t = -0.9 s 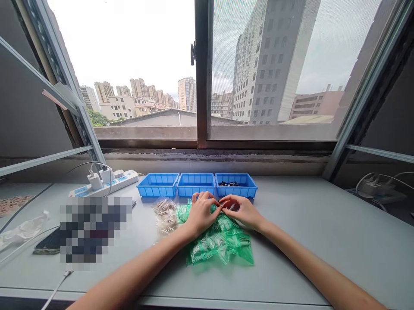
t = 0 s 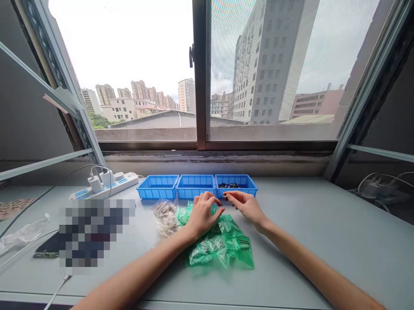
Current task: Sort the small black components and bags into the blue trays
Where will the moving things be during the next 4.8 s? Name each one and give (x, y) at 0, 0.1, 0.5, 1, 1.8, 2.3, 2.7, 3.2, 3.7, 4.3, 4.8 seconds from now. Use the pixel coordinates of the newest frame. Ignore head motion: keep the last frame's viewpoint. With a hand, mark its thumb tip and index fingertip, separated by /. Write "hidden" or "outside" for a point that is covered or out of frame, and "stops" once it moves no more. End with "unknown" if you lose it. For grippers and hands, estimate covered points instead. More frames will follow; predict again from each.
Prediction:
small black component: (226, 197) (229, 190) (243, 185) hidden hidden hidden hidden hidden hidden hidden hidden
small black component: hidden hidden hidden hidden (224, 210) (221, 204) (221, 201) (225, 196) (239, 185) (241, 185) hidden
left hand: (222, 208)/(221, 207) (222, 209)/(222, 205) (222, 212)/(224, 209) (221, 211)/(225, 214) (221, 212)/(226, 213) (223, 207)/(222, 205) (220, 203)/(223, 202) (221, 207)/(220, 201) (220, 211)/(221, 211) (221, 210)/(223, 212) (222, 206)/(221, 209)
right hand: (225, 195)/(222, 196) (230, 191)/(226, 192) (242, 182)/(240, 186) (239, 189)/(237, 184) (225, 210)/(223, 212) (222, 204)/(221, 203) (221, 207)/(220, 200) (224, 196)/(222, 198) (237, 186)/(237, 185) (239, 185)/(238, 184) (242, 185)/(239, 182)

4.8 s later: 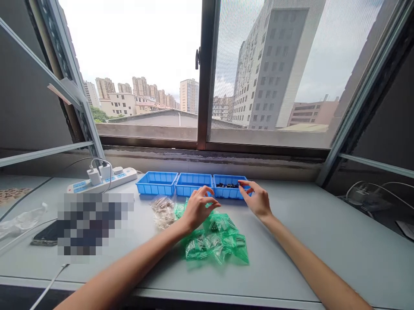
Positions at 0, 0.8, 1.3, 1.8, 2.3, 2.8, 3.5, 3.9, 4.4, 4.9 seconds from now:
green bag of parts: hidden hidden (225, 199) (220, 201) (193, 175) (191, 175) (197, 183) (200, 188) stops
green bag of parts: (238, 247) (238, 247) (238, 247) (238, 247) (238, 247) (235, 227) (231, 218) (232, 204) (227, 206) (220, 206)
left hand: (219, 204)/(218, 207) (245, 258)/(237, 232) (225, 205)/(218, 195) (217, 202)/(217, 199) (194, 177)/(191, 178) (190, 179)/(189, 177) (212, 199)/(212, 203) (218, 216)/(217, 209) (217, 217)/(216, 218) (212, 208)/(210, 200)
right hand: (239, 185)/(236, 182) (224, 240)/(219, 223) (228, 192)/(224, 197) (225, 202)/(223, 202) (223, 209)/(223, 208) (228, 230)/(225, 214) (225, 229)/(217, 204) (221, 213)/(221, 199) (222, 199)/(223, 189) (218, 209)/(217, 206)

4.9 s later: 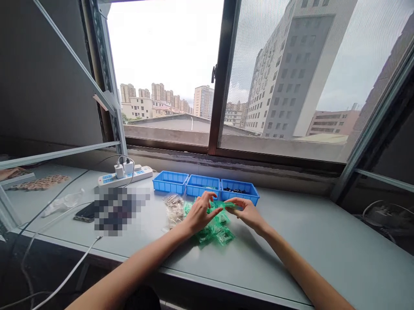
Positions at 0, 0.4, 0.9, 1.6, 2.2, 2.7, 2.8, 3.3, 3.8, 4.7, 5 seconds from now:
green bag of parts: (226, 206) (225, 201) (203, 170) (206, 178) (210, 186) (210, 186) (210, 186) (210, 186) (210, 186) hidden hidden
green bag of parts: hidden hidden (222, 216) (222, 216) (224, 218) (226, 212) (226, 209) (222, 204) (225, 204) (211, 177) (213, 185)
left hand: (219, 208)/(217, 200) (217, 203)/(216, 204) (197, 170)/(200, 170) (218, 180)/(217, 177) (222, 213)/(222, 210) (230, 230)/(228, 225) (230, 228)/(228, 224) (222, 203)/(219, 191) (222, 207)/(222, 208) (210, 178)/(209, 171) (212, 182)/(211, 183)
right hand: (224, 208)/(223, 206) (223, 204)/(222, 202) (225, 206)/(221, 199) (226, 207)/(223, 211) (221, 219)/(220, 209) (222, 222)/(221, 204) (222, 221)/(222, 201) (227, 202)/(228, 192) (229, 202)/(230, 210) (225, 216)/(221, 217) (225, 218)/(223, 220)

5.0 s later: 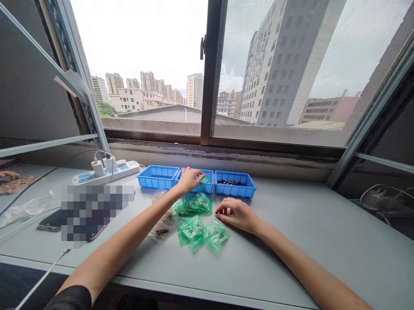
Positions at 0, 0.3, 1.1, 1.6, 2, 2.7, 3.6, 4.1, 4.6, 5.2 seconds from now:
left hand: (203, 175)/(203, 177) (210, 192)/(210, 193) (216, 216)/(214, 211) (204, 198)/(200, 200) (210, 202)/(203, 205) (212, 207)/(212, 206) (209, 207)/(204, 207) (206, 203)/(205, 203) (207, 205)/(206, 202) (207, 219)/(208, 202)
right hand: (218, 215)/(216, 217) (217, 214)/(216, 217) (222, 202)/(227, 211) (229, 197)/(235, 211) (230, 195)/(235, 209) (229, 198)/(236, 213) (223, 207)/(221, 211) (222, 202)/(216, 198) (223, 200)/(219, 195) (217, 236)/(214, 219)

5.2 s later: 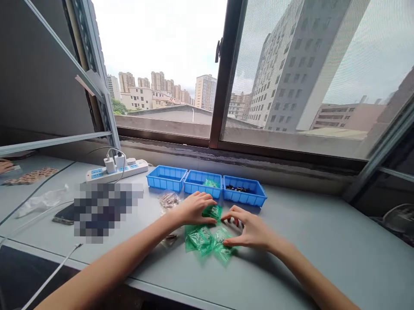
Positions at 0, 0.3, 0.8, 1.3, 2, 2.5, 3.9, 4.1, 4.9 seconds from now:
green bag of parts: (224, 246) (225, 234) (231, 210) (231, 215) (231, 211) (226, 208) (229, 215) (231, 206) (208, 172)
left hand: (215, 224)/(215, 206) (216, 225)/(215, 208) (217, 202)/(213, 209) (222, 213)/(222, 215) (221, 208)/(225, 207) (224, 210)/(218, 204) (221, 207)/(218, 208) (226, 210)/(220, 212) (204, 172)/(205, 164)
right hand: (224, 243)/(221, 225) (223, 242)/(220, 226) (227, 208)/(227, 205) (231, 213)/(230, 220) (239, 208)/(237, 219) (229, 212)/(232, 203) (238, 207)/(238, 213) (238, 210)/(239, 214) (228, 214)/(226, 215)

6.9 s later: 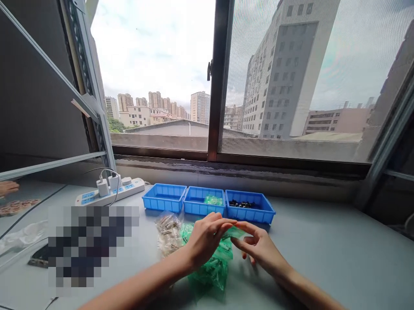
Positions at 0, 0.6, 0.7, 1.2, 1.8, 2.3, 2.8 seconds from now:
green bag of parts: (234, 232) (237, 224) (241, 219) (238, 219) (193, 191) (193, 197) hidden
left hand: (230, 224)/(237, 223) (225, 226)/(229, 227) (228, 224)/(229, 221) (230, 219)/(226, 222) (188, 191)/(189, 186) (190, 196)/(194, 196) (202, 204)/(199, 206)
right hand: (228, 238)/(227, 227) (240, 229)/(244, 234) (246, 224)/(249, 232) (243, 222)/(243, 220) (239, 228)/(239, 231) (238, 230)/(238, 234) (236, 231)/(237, 234)

